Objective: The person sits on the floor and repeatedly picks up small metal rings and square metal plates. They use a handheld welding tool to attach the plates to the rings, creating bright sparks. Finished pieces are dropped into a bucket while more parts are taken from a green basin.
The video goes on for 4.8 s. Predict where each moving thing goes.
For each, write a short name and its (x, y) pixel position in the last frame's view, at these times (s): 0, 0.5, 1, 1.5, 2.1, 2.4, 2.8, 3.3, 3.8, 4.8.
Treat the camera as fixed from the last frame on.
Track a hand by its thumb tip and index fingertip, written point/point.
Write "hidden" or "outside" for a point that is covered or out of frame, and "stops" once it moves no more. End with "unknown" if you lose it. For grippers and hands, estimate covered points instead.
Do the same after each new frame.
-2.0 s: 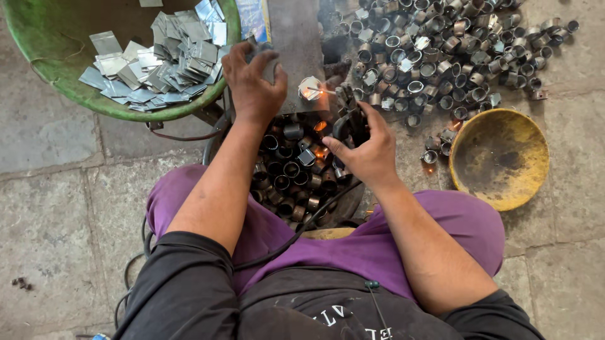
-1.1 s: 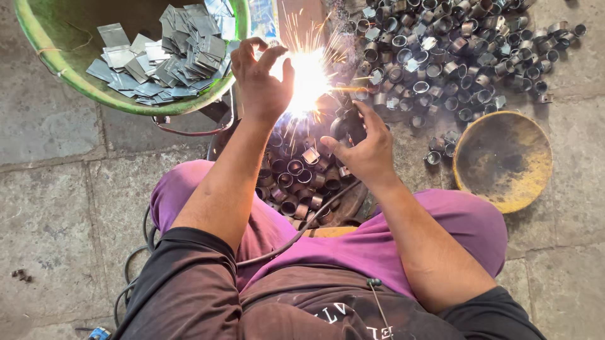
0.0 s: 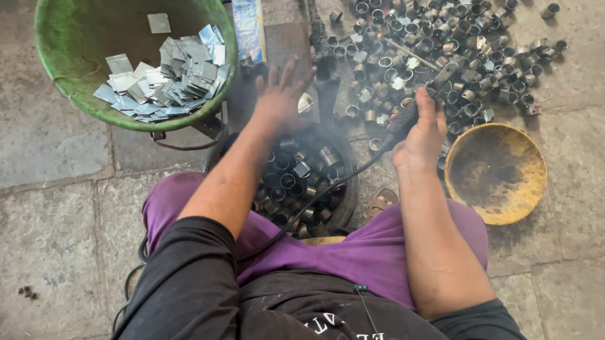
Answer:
black welding electrode holder: (414, 108) (414, 111) (442, 110) (478, 114) (437, 110) (437, 109) (431, 107) (433, 107) (423, 112) (398, 118)
short metal ring: hidden hidden hidden hidden hidden (291, 167) (307, 122) (302, 104) (299, 109) (299, 109)
left hand: (310, 128)/(314, 68) (293, 111)/(304, 97) (319, 130)/(313, 94) (305, 192)/(301, 179) (267, 176)/(270, 171) (281, 164)/(284, 157) (297, 123)/(299, 112) (295, 100)/(289, 90) (203, 81)/(217, 69) (272, 113)/(263, 87)
right hand: (424, 91)/(422, 93) (424, 94)/(422, 93) (465, 90)/(449, 97) (515, 98)/(486, 98) (463, 90)/(442, 94) (462, 88)/(442, 95) (448, 87)/(437, 94) (445, 90)/(438, 91) (434, 94)/(429, 94) (396, 101)/(400, 99)

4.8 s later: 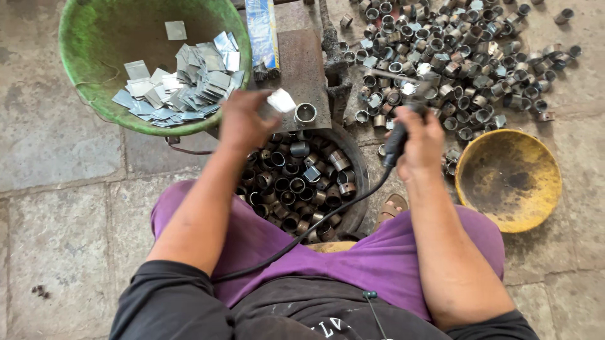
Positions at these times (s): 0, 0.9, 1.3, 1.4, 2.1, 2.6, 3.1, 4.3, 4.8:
black welding electrode holder: (404, 125) (364, 134) (359, 137) (356, 138) (352, 140) (352, 142) (351, 142) (332, 144) (334, 141)
square metal plate: (281, 100) (306, 112) (307, 113) (307, 112) (306, 113) hidden hidden hidden hidden
left hand: (279, 118)/(270, 93) (305, 126)/(298, 112) (306, 126)/(300, 115) (306, 126)/(300, 115) (306, 126)/(300, 116) (305, 128)/(296, 119) (303, 125)/(290, 100) (275, 97)/(269, 84) (272, 96)/(265, 77)
right hand: (401, 108)/(405, 106) (337, 153)/(368, 122) (332, 156)/(361, 126) (332, 158)/(353, 132) (328, 159)/(352, 128) (329, 159)/(348, 133) (331, 158)/(343, 135) (307, 164)/(330, 135) (310, 156)/(332, 131)

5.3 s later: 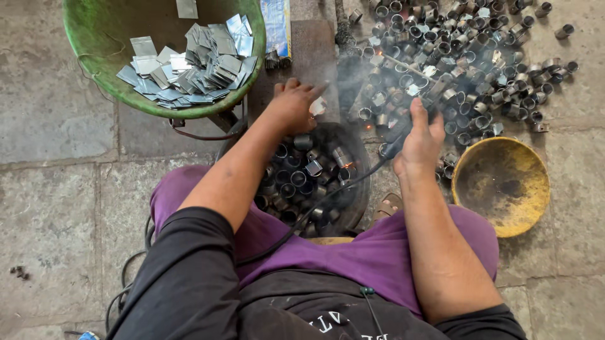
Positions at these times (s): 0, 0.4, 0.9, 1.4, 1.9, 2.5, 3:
black welding electrode holder: (413, 120) (430, 118) (495, 128) (462, 118) (456, 112) (456, 115) (453, 117)
short metal ring: (318, 108) (314, 86) hidden hidden hidden hidden hidden
square metal plate: (319, 106) (314, 84) hidden hidden hidden hidden hidden
short metal ring: hidden hidden hidden hidden (321, 128) (318, 95) (323, 93)
left hand: (309, 122)/(325, 83) (318, 93)/(303, 57) (342, 149)/(338, 120) (292, 204)/(302, 199) (322, 138)/(319, 113) (315, 109)/(322, 83) (229, 67)/(250, 48)
right hand: (419, 100)/(421, 94) (448, 98)/(442, 99) (535, 111)/(501, 111) (491, 96)/(469, 101) (481, 91)/(464, 97) (476, 95)/(460, 99) (473, 95)/(464, 98)

